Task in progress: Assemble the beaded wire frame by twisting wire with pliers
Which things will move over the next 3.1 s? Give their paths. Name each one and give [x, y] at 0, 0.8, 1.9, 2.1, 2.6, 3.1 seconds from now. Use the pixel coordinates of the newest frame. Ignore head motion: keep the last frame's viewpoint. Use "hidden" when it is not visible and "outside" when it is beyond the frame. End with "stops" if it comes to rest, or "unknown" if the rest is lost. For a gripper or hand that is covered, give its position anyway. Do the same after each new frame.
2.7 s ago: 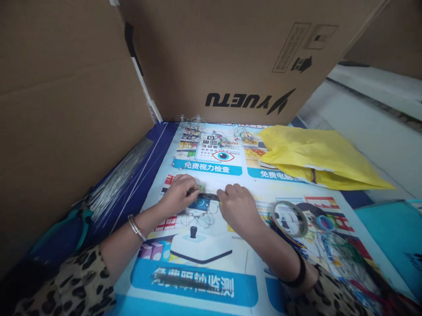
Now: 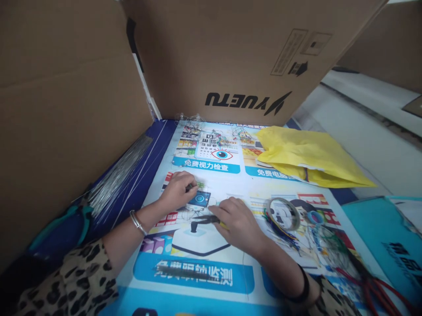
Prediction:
yellow-handled needle-nose pliers: [214, 219] [212, 221] [215, 216] [215, 215] [214, 213] [215, 210]

